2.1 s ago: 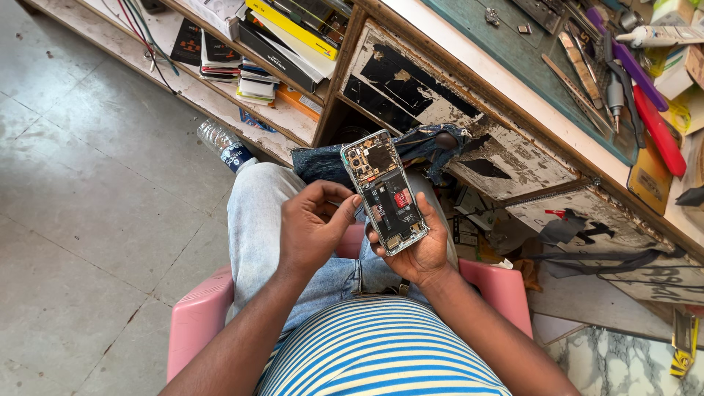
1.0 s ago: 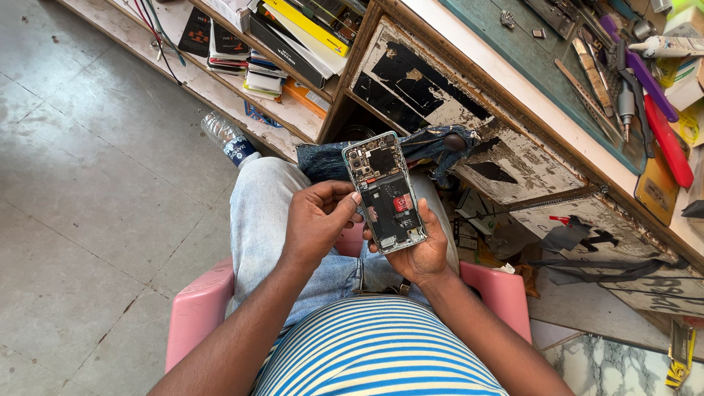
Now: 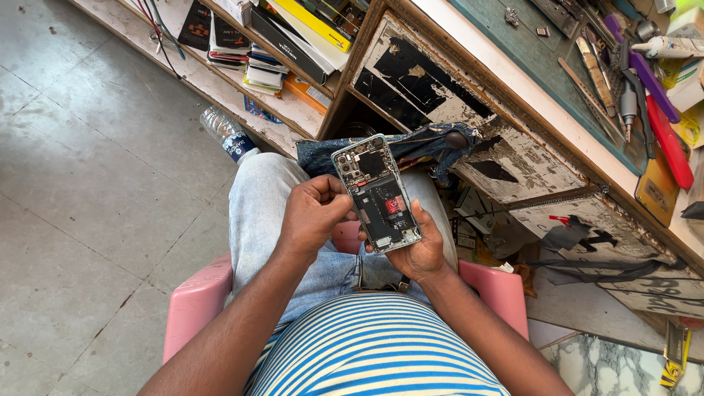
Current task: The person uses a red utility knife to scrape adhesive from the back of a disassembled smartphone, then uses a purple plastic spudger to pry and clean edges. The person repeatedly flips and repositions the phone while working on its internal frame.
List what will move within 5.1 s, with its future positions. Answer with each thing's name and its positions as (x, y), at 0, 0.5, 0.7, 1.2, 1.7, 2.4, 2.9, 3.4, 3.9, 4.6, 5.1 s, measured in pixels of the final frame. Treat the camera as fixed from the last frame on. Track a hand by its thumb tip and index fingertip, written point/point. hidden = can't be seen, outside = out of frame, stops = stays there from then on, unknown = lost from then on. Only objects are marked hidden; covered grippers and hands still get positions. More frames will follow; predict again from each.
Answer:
disassembled smartphone: (376, 194) (380, 192) (378, 193) (370, 197) (380, 193) (376, 191) (376, 191) (372, 190) (366, 197) (359, 203) (362, 205)
left hand: (348, 198)/(351, 198) (349, 197)/(354, 192) (347, 197)/(352, 194) (344, 200)/(347, 200) (351, 195)/(355, 192) (348, 193)/(355, 190) (347, 193)/(355, 189) (345, 190)/(352, 189) (319, 172)/(340, 168) (325, 170)/(330, 166) (324, 173)/(331, 177)
right hand: (421, 199)/(371, 204) (424, 197)/(374, 200) (421, 199)/(374, 201) (412, 203)/(366, 208) (423, 194)/(375, 198) (420, 194)/(373, 198) (419, 195)/(371, 197) (417, 195)/(369, 196) (414, 195)/(364, 202) (440, 186)/(367, 203) (436, 190)/(382, 204)

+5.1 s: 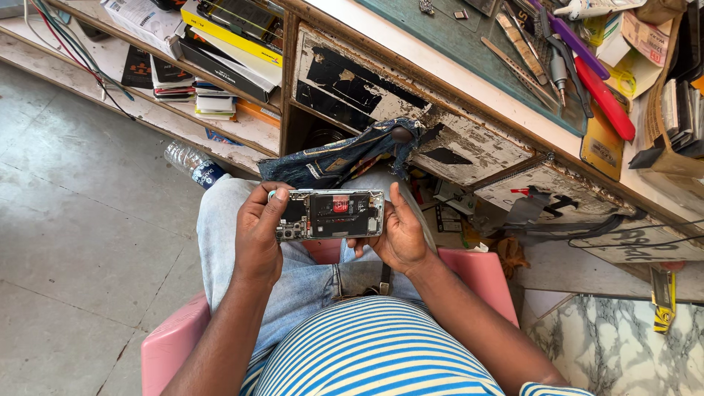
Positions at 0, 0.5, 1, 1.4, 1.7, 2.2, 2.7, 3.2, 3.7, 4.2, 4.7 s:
disassembled smartphone: (327, 215) (323, 219) (323, 220) (321, 220) (321, 220) (321, 220) (332, 223) (351, 237) (351, 229) (338, 212) (332, 215)
left hand: (281, 191)/(290, 193) (300, 202)/(292, 202) (301, 202)/(293, 204) (300, 201)/(292, 203) (298, 201)/(292, 202) (300, 201)/(292, 204) (306, 201)/(299, 206) (321, 202)/(315, 211) (288, 184)/(305, 188) (314, 195)/(298, 177) (325, 203)/(293, 173)
right hand: (399, 186)/(348, 209) (393, 190)/(351, 209) (385, 192)/(348, 212) (381, 196)/(345, 211) (381, 197)/(344, 211) (381, 199)/(345, 211) (401, 187)/(350, 213) (393, 202)/(350, 228) (394, 207)/(359, 223) (364, 230)/(345, 206) (356, 232)/(340, 207)

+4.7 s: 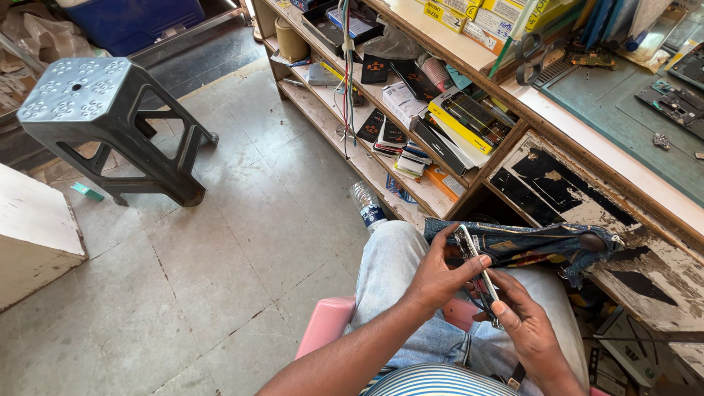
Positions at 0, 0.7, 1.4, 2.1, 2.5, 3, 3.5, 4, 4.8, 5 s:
disassembled smartphone: (480, 274) (475, 267) (494, 271) (487, 268) (486, 263) (457, 265) (444, 259) (444, 262) (447, 273) (449, 277)
left hand: (486, 259)/(456, 226) (480, 259)/(456, 222) (466, 243)/(462, 218) (456, 235)/(433, 231) (458, 239)/(481, 250) (411, 226)/(457, 218) (398, 220)/(454, 211) (394, 220)/(459, 213) (390, 222)/(460, 215) (392, 224)/(467, 226)
right hand: (497, 300)/(487, 272) (494, 308)/(487, 271) (524, 309)/(508, 275) (502, 301)/(495, 267) (489, 306)/(494, 266) (453, 319)/(487, 258) (492, 294)/(501, 273) (499, 295)/(503, 290) (446, 339)/(457, 305) (438, 349)/(441, 307)

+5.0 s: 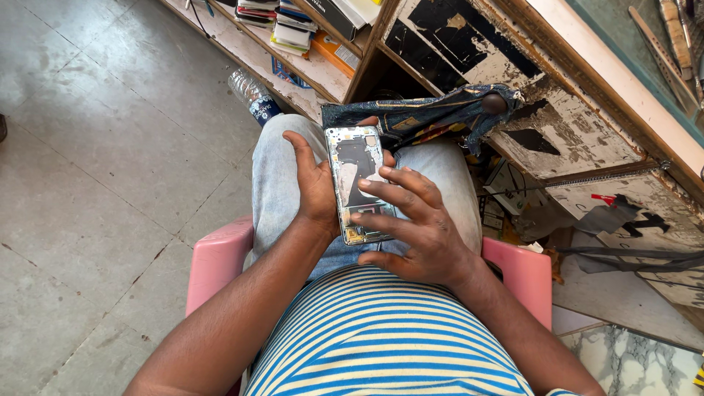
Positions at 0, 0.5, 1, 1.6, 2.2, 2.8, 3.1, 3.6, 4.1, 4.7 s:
disassembled smartphone: (361, 185) (361, 188) (356, 184) (403, 138) (399, 139) (392, 138) (390, 138) (387, 138) (393, 162) (395, 170)
left hand: (281, 135)/(372, 120) (286, 135)/(369, 128) (283, 138)/(359, 128) (344, 129)/(348, 112) (353, 138)/(340, 114) (350, 136)/(337, 112) (348, 135)/(336, 109) (346, 133)/(335, 103) (360, 141)/(362, 109) (372, 152)/(376, 132)
right hand: (358, 267)/(355, 224) (361, 276)/(356, 255) (363, 255)/(361, 219) (456, 174)/(449, 148) (464, 167)/(443, 156) (460, 167)/(436, 159) (453, 168)/(429, 162) (448, 173)/(426, 165) (434, 178)/(406, 176) (417, 185)/(401, 180)

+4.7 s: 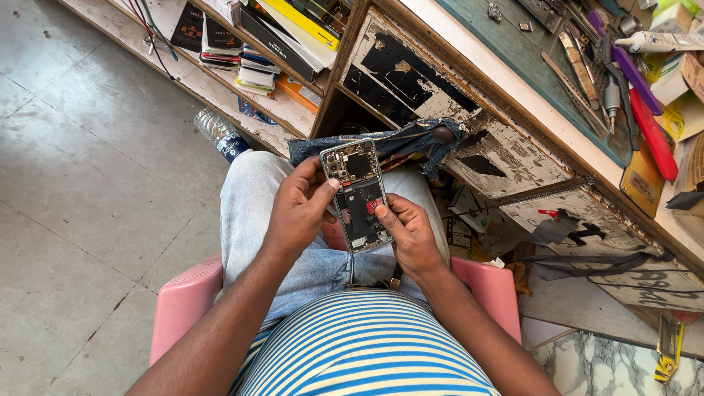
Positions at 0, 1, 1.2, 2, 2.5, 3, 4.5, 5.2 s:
disassembled smartphone: (359, 196) (358, 192) (357, 193) (359, 189) (353, 197) (349, 200) (343, 199) (343, 200)
left hand: (334, 181)/(338, 161) (348, 191)/(346, 172) (346, 188)/(347, 175) (342, 184)/(344, 165) (360, 194)/(326, 165) (350, 188)/(324, 164) (343, 187)/(319, 148) (343, 188)/(319, 149)
right hand: (380, 209)/(365, 205) (377, 212)/(368, 200) (375, 215)/(372, 200) (377, 212)/(370, 199) (362, 218)/(363, 199) (356, 226)/(358, 201) (359, 246)/(348, 202) (358, 247)/(349, 204)

